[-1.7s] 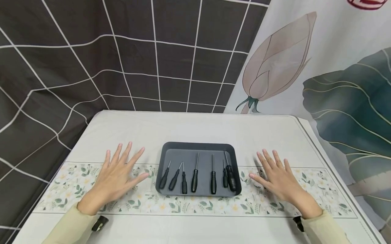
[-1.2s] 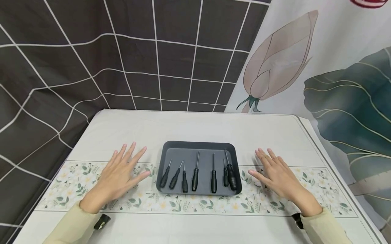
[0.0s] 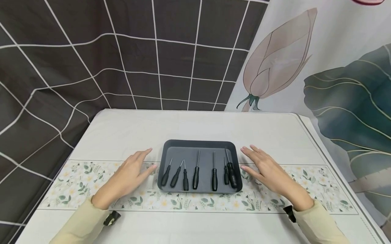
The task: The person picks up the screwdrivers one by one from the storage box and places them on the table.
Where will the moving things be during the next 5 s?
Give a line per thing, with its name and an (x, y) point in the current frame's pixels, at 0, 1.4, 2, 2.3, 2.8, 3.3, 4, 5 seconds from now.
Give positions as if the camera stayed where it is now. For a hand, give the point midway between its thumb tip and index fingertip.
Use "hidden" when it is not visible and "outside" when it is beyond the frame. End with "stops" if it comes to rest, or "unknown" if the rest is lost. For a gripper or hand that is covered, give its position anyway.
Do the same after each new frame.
left hand: (155, 157) (159, 159) (162, 161) stops
right hand: (245, 159) (234, 160) (229, 162) (223, 165) (216, 168) (210, 169) (202, 168) (199, 175)

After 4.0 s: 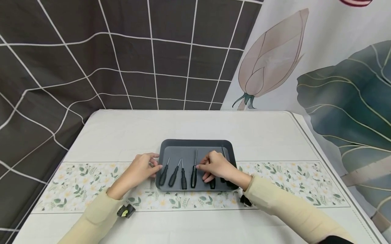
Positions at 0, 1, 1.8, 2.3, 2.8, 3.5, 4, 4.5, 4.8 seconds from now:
long screwdriver with black handle: (194, 170) (195, 171) (194, 170) (194, 170) (195, 169) (196, 168) (198, 167) (202, 164) (206, 162)
right hand: (200, 167) (197, 173) (195, 173) (196, 174) (197, 170) (196, 168) (198, 167) (203, 164) (208, 162)

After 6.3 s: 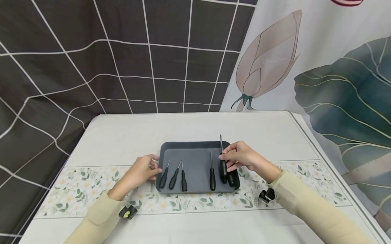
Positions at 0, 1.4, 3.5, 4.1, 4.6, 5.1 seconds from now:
long screwdriver with black handle: (222, 157) (232, 157) (243, 162) stops
right hand: (224, 157) (234, 157) (245, 162) stops

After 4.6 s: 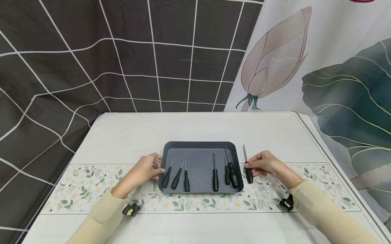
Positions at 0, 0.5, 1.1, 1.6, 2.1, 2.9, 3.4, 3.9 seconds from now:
right hand: (248, 166) (248, 166) (248, 167) (248, 166) (249, 164) (247, 162) (242, 163) (235, 166)

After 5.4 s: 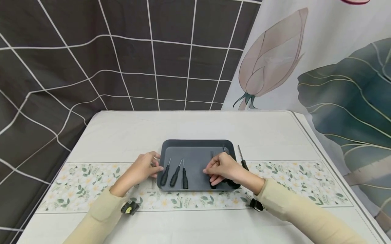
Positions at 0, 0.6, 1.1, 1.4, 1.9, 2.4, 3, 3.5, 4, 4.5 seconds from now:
right hand: (208, 173) (198, 174) (192, 174) (189, 175) (186, 175) (184, 176) (185, 177) (186, 177) (188, 176) (191, 171)

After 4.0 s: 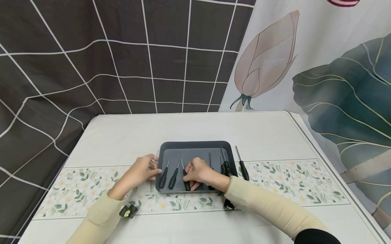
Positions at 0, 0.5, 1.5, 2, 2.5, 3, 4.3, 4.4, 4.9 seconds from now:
short screwdriver with ribbed black handle: (185, 175) (188, 172) (196, 169) (199, 168) (203, 167) (207, 167) (214, 167) (216, 167) (220, 164)
right hand: (186, 178) (189, 173) (197, 170) (200, 168) (205, 168) (209, 167) (217, 168) (218, 167) (223, 165)

